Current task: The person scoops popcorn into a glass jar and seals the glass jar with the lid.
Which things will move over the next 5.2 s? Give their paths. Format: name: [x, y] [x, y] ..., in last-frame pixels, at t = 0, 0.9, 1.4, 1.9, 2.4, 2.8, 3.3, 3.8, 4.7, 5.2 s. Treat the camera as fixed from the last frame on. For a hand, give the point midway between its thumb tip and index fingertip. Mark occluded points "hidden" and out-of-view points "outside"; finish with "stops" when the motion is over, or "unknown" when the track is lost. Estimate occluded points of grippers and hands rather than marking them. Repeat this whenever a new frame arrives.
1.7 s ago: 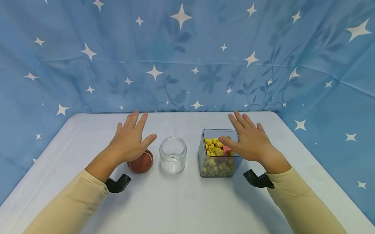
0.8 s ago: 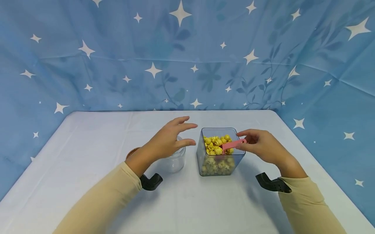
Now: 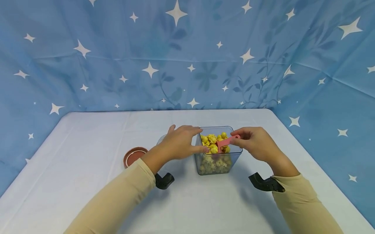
pink plastic scoop: [223, 144] [223, 139] [222, 141] [226, 138] [229, 137] [228, 137] [226, 136] [230, 134] [230, 130] [220, 128]
right hand: [233, 138] [240, 131] [239, 133] [245, 131] [247, 131] [247, 130] [243, 130] [249, 128] [249, 125] [241, 122]

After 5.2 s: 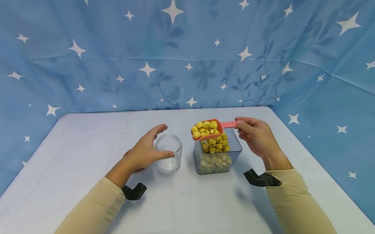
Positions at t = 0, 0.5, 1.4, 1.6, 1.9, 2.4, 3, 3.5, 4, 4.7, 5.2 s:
pink plastic scoop: [219, 127] [210, 128] [194, 132] [193, 132] [190, 132] [188, 133] [205, 128] [235, 127] [235, 128] [224, 134] [222, 137]
left hand: [174, 139] [174, 145] [175, 147] [175, 147] [175, 147] [174, 148] [175, 147] [189, 133] [210, 136] stops
right hand: [239, 121] [230, 120] [215, 121] [212, 121] [210, 121] [210, 121] [231, 119] [260, 119] [259, 117] [239, 123] [235, 127]

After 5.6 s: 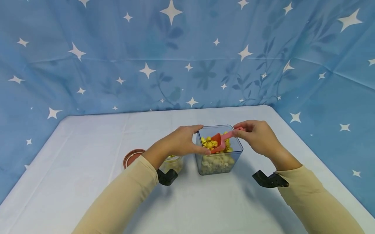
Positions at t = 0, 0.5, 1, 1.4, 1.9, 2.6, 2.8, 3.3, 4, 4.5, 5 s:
pink plastic scoop: [220, 140] [222, 141] [222, 141] [219, 140] [219, 139] [220, 136] [220, 137] [222, 135] stops
right hand: [236, 131] [238, 134] [238, 134] [236, 133] [238, 131] [241, 127] [240, 128] [243, 126] [248, 126] [244, 128] [243, 129]

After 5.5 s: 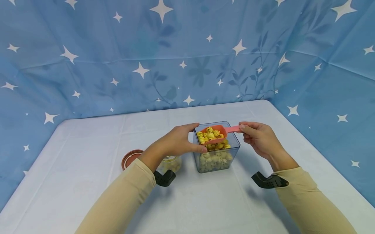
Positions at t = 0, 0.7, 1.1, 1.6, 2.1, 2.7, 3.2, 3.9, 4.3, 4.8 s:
pink plastic scoop: [223, 132] [227, 127] [219, 125] [201, 127] [189, 131] [186, 131] [193, 130] [225, 128] [224, 134] [227, 129]
left hand: [206, 136] [206, 136] [195, 132] [174, 140] [172, 145] [172, 146] [172, 146] [197, 130] [204, 135] [205, 136]
right hand: [242, 125] [247, 122] [240, 119] [221, 117] [210, 120] [207, 119] [217, 116] [246, 112] [241, 116] [242, 110]

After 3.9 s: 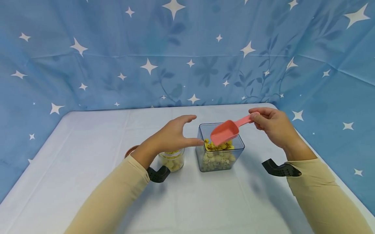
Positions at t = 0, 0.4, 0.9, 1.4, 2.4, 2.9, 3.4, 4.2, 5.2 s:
pink plastic scoop: [230, 129] [229, 135] [233, 130] [232, 136] [224, 144] [223, 143] [222, 143] [224, 136] [225, 132]
left hand: [203, 129] [210, 134] [210, 136] unknown
right hand: [253, 114] [248, 118] [250, 111] [243, 119] [240, 132] [237, 136] [238, 135] [245, 128] [245, 125]

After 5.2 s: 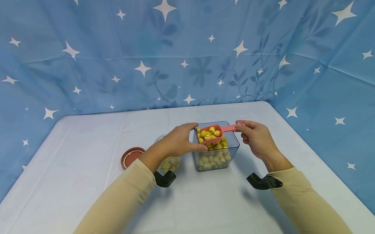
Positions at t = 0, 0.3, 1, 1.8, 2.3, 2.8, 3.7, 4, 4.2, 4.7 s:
pink plastic scoop: [220, 131] [219, 128] [222, 127] [226, 126] [220, 125] [206, 128] [191, 132] [190, 132] [187, 132] [192, 130]
left hand: [206, 136] [206, 136] [207, 136] [205, 135] [189, 131] [172, 139] [170, 145] stops
right hand: [239, 123] [239, 122] [242, 122] [245, 121] [240, 118] [227, 119] [210, 120] [210, 120] [209, 120] [214, 117]

